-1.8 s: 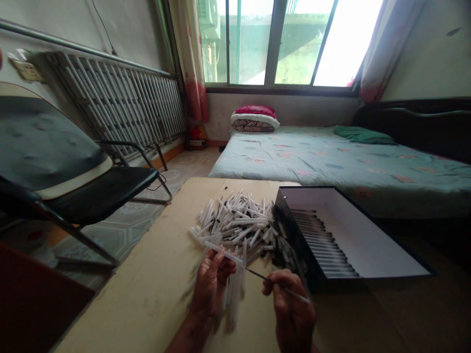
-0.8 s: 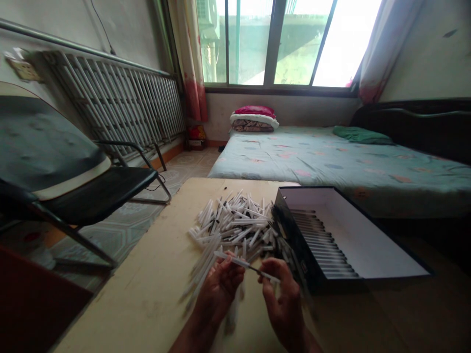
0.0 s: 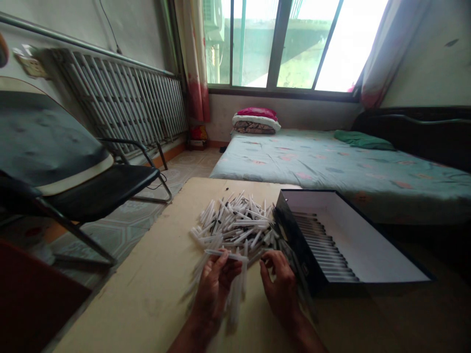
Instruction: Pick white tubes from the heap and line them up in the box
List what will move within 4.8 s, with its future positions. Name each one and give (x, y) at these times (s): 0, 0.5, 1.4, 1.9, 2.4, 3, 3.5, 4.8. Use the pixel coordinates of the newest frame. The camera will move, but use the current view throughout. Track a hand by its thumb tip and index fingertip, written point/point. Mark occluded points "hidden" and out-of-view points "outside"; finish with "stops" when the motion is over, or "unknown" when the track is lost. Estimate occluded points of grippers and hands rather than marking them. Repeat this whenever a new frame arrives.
white pen tube: (225, 255) (228, 256) (236, 260) (234, 259) (233, 259) (234, 260) (235, 260) (271, 253)
left hand: (229, 254)/(225, 252) (236, 257)/(231, 254) (244, 262)/(239, 259) (239, 259)/(236, 257) (237, 259)/(234, 257) (240, 261)/(236, 258) (241, 261)/(237, 258) (254, 268)/(254, 259)
right hand: (265, 262)/(262, 262) (263, 265)/(263, 267) (264, 267)/(262, 283) (264, 269)/(261, 285) (260, 272)/(257, 278) (261, 271)/(259, 286) (262, 271)/(259, 287) (275, 269)/(269, 263)

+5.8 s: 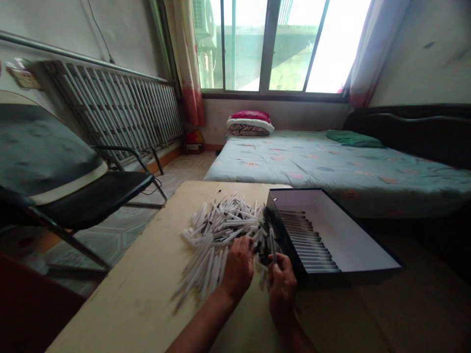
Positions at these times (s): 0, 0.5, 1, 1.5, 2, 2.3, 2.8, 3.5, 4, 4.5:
white pen tube: (273, 249) (226, 268) (227, 265) (226, 268) (224, 268) (284, 215) hidden hidden hidden hidden
left hand: (252, 247)/(257, 247) (210, 251)/(208, 245) (217, 253)/(216, 248) (216, 253)/(215, 249) (217, 255)/(216, 248) (208, 255)/(204, 244) (209, 256)/(205, 247) (207, 256)/(204, 247) (219, 265)/(221, 258) (224, 266)/(226, 260)
right hand: (276, 262)/(271, 258) (237, 286)/(234, 289) (237, 281)/(235, 287) (233, 281)/(231, 297) (231, 277)/(230, 297) (294, 230)/(287, 228) (289, 204)/(290, 200) (293, 202)/(289, 202) (236, 279)/(236, 280) (238, 277)/(238, 285)

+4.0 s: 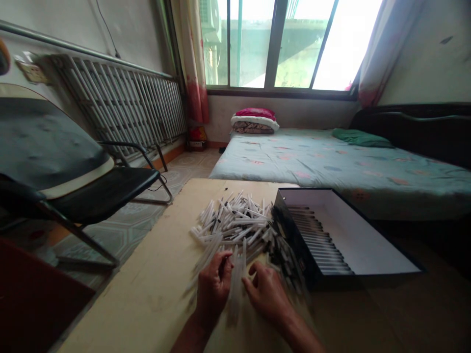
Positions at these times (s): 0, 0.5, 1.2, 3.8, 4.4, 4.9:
translucent pen tube: (244, 270) (247, 266) (272, 291) stops
left hand: (231, 263)/(233, 257) (236, 264)/(238, 259) (233, 258)/(233, 267) (230, 257)/(230, 262) stops
right hand: (247, 278)/(248, 278) (250, 276)/(249, 284) (273, 254)/(271, 256) unknown

